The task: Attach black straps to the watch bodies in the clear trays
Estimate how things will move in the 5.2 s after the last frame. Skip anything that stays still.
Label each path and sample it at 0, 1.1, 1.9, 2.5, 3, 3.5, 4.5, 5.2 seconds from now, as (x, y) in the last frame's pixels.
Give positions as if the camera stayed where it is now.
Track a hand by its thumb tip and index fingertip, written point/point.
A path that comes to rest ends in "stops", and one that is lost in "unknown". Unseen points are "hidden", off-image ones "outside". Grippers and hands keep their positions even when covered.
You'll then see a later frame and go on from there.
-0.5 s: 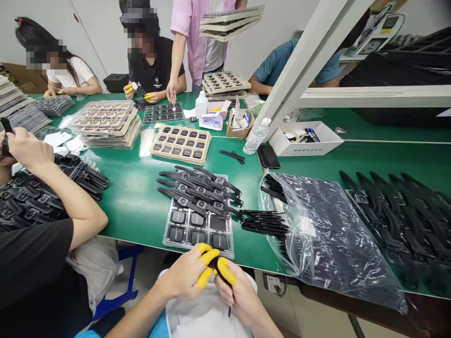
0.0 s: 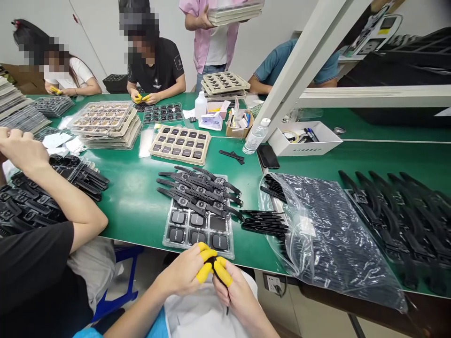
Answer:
black watch with straps: (213, 262) (207, 266) (209, 267) (210, 268) (210, 272) (212, 274) (217, 261) (216, 264)
left hand: (208, 268)/(219, 257) (199, 269)/(217, 254) (203, 269)/(219, 259) (207, 274)/(218, 262) (207, 279)/(215, 266) (208, 281)/(213, 266) (212, 269)/(224, 257) (212, 270)/(223, 260)
right hand: (217, 262)/(214, 274) (207, 267)/(205, 277) (214, 267)/(210, 276) (214, 265)/(213, 275) (212, 266)/(212, 276) (214, 264)/(217, 275) (218, 259)/(217, 268) (219, 261)/(219, 272)

